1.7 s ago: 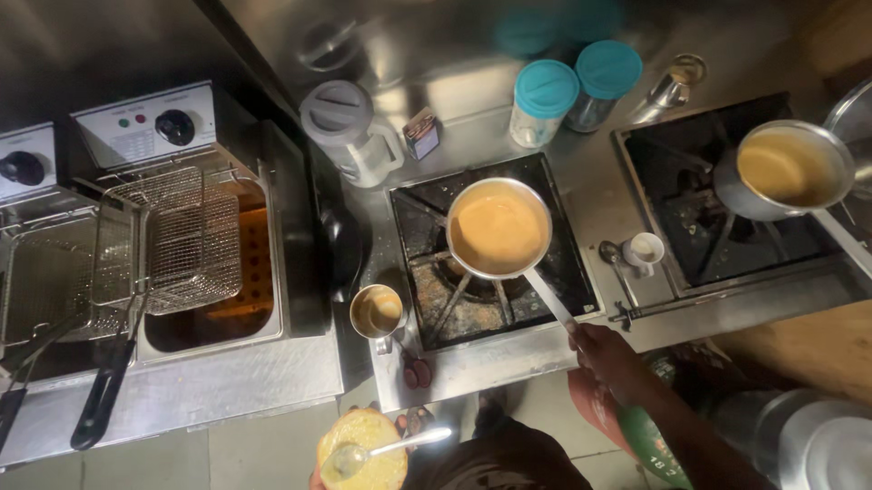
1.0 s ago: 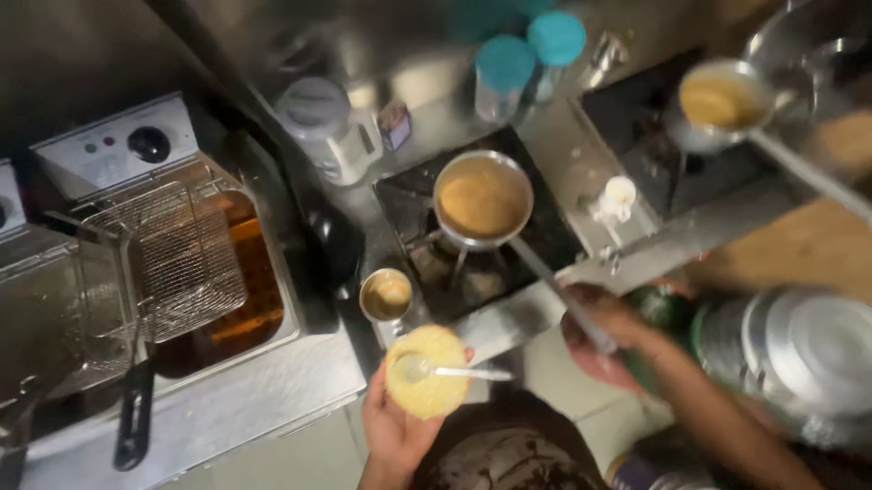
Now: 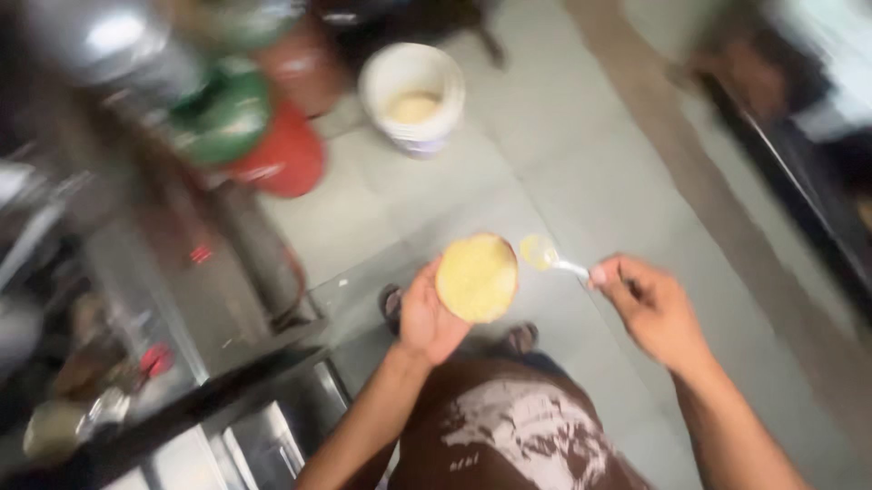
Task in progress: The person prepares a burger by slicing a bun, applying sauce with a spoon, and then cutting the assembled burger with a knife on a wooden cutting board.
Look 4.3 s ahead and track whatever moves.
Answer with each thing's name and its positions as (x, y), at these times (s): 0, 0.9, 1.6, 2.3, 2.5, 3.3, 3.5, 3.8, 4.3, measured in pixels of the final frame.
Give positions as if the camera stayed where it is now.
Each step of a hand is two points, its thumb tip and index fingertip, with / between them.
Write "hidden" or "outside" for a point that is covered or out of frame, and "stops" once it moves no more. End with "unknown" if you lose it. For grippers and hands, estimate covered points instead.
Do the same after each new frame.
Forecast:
bottom bun half: (477, 278) outside outside outside outside outside outside outside outside
metal spoon: (563, 264) outside outside outside outside outside outside outside outside
left hand: (443, 263)/(486, 252) outside outside outside outside outside outside outside outside
right hand: (594, 282)/(588, 292) outside outside outside outside outside outside outside outside

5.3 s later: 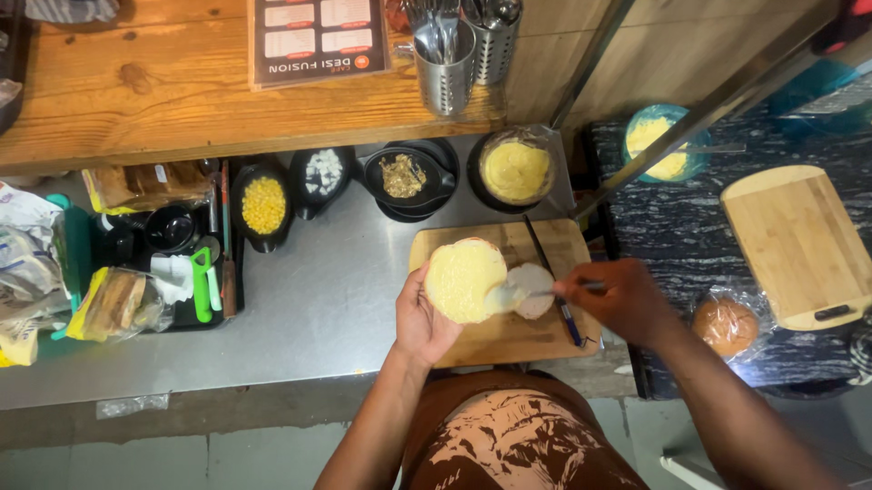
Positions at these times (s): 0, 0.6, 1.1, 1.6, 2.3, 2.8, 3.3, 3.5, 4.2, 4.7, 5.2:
bottom bun half: (466, 280) (483, 288) (479, 299) (478, 292) (468, 288) stops
top bun half: (531, 291) (531, 291) (531, 291) (531, 291) (531, 291) (543, 281) (542, 296) (537, 272) (450, 255) (448, 281) (455, 295)
metal spoon: (534, 291) (525, 299) (536, 263) (510, 312) (564, 206) (527, 167) (539, 161) (531, 172) (553, 184) (518, 271) (486, 280)
left hand: (426, 264)/(461, 250) (446, 270)/(486, 258) (444, 278)/(480, 266) (444, 277)/(475, 264) (452, 254)/(460, 263) (544, 288)/(545, 261) (554, 286)/(556, 284) (537, 279)/(540, 265) (388, 246)/(445, 229) (375, 265)/(447, 243) (375, 274)/(451, 247)
right hand: (555, 295)/(561, 301) (540, 297)/(546, 302) (553, 264)/(562, 268) (531, 306)/(540, 311) (585, 215)/(582, 230) (548, 179)/(552, 181) (554, 172)/(549, 165) (549, 174)/(545, 175) (591, 211)/(583, 206) (558, 280)/(547, 270) (511, 274)/(506, 271)

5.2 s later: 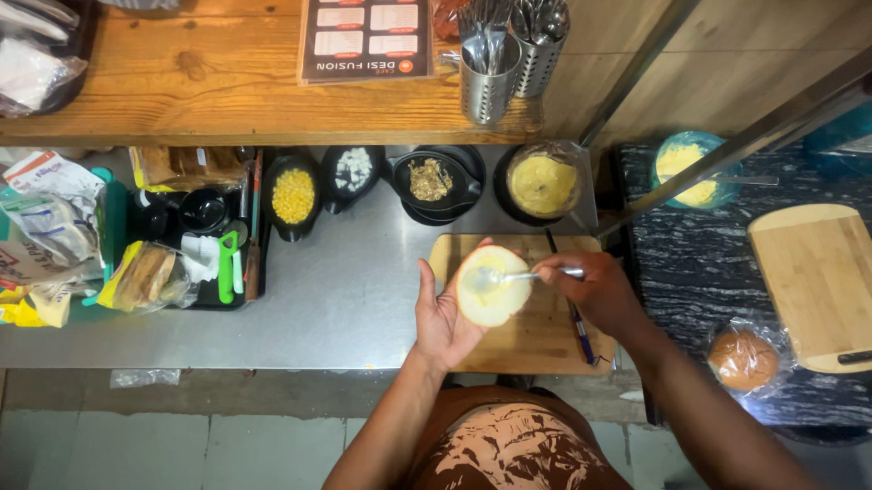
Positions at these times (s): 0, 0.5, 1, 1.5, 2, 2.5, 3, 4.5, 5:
top bun half: (493, 284) (491, 277) (483, 268) (463, 261) (410, 270) (418, 282) (422, 275) (373, 431) outside
metal spoon: (519, 276) (512, 266) (509, 274) (527, 273) (563, 204) (549, 189) (547, 195) hidden hidden
left hand: (416, 258)/(490, 240) (402, 253)/(489, 232) (392, 246)/(483, 223) (376, 245)/(460, 218) (332, 271)/(405, 236) (344, 279)/(410, 251) (354, 272)/(417, 249) outside/(341, 405) outside
right hand: (545, 272)/(540, 269) (539, 255)/(534, 251) (533, 253)/(530, 251) (548, 255)/(544, 254) (579, 213)/(576, 211) (568, 192)/(565, 196) (571, 196)/(568, 196) unknown

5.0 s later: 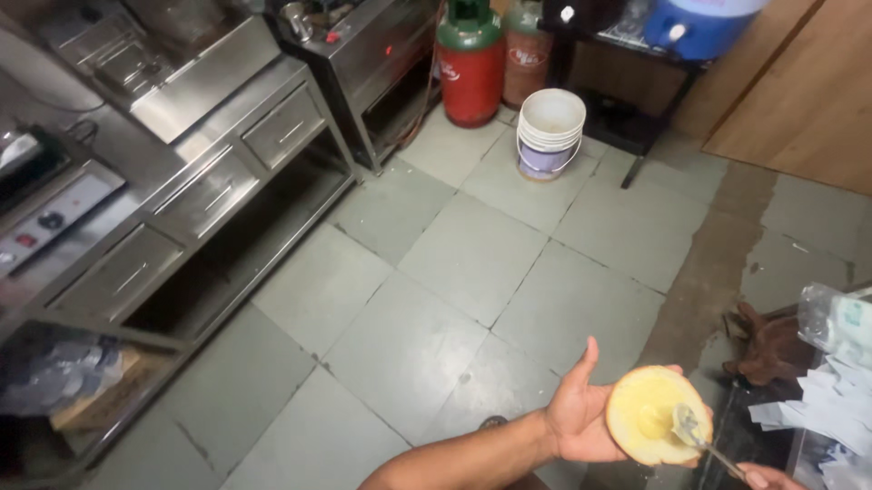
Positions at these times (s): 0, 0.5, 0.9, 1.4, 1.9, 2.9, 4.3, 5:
top bun half: (658, 416) (661, 417) outside outside outside outside outside outside
left hand: (588, 334)/(685, 375) (606, 320)/(710, 371) (765, 401)/outside outside outside outside outside outside

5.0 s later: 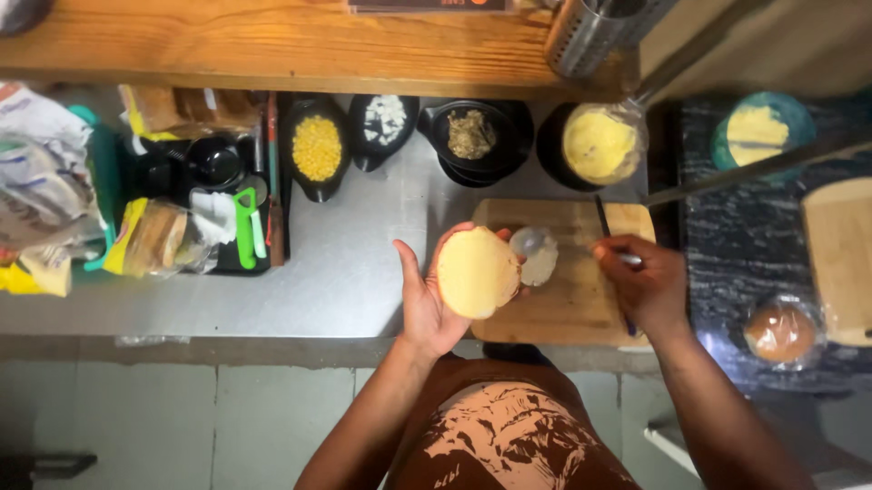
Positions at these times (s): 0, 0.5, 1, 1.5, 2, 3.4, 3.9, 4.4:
top bun half: (477, 272) (467, 300) (461, 288) (496, 283) (487, 295) (469, 288) (477, 289) (477, 283)
metal spoon: (567, 248) (608, 152) (597, 183) (592, 262) (584, 298) (586, 292) (579, 273) (564, 290)
left hand: (392, 242)/(472, 225) (382, 302)/(446, 253) (380, 291)/(445, 243) (404, 264)/(489, 227) (394, 272)/(485, 239) (368, 268)/(461, 233) (380, 268)/(469, 232) (368, 268)/(466, 227)
right hand: (594, 248)/(588, 247) (622, 156)/(620, 161) (626, 194)/(638, 207) (617, 267)/(612, 257) (608, 285)/(599, 281) (617, 288)/(609, 284) (611, 272)/(602, 269) (594, 283)/(586, 280)

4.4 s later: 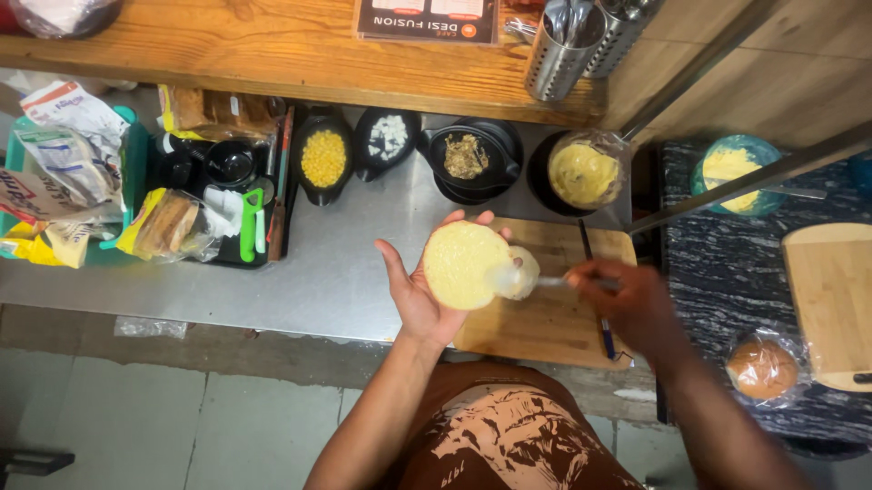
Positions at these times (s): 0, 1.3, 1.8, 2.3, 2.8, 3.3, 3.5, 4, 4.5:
top bun half: (466, 265) (477, 273) (480, 277) (464, 278) (542, 297) (618, 284) (620, 281) (613, 275) (591, 269)
metal spoon: (545, 280) (539, 297) (537, 251) (602, 202) (592, 201) stops
left hand: (371, 244)/(460, 215) (383, 245)/(480, 220) (386, 251)/(480, 226) (395, 261)/(460, 240) (482, 247)/(525, 257) (453, 251)/(463, 257) (473, 263)/(483, 274) (455, 271)/(467, 279) (392, 308)/(407, 311)
right hand: (575, 280)/(570, 280) (561, 299)/(559, 301) (560, 259)/(556, 255) (622, 214)/(617, 217) (606, 267)/(532, 272) (654, 281)/(611, 262) (656, 277)/(611, 257) (659, 275)/(602, 255) (617, 274)/(592, 245)

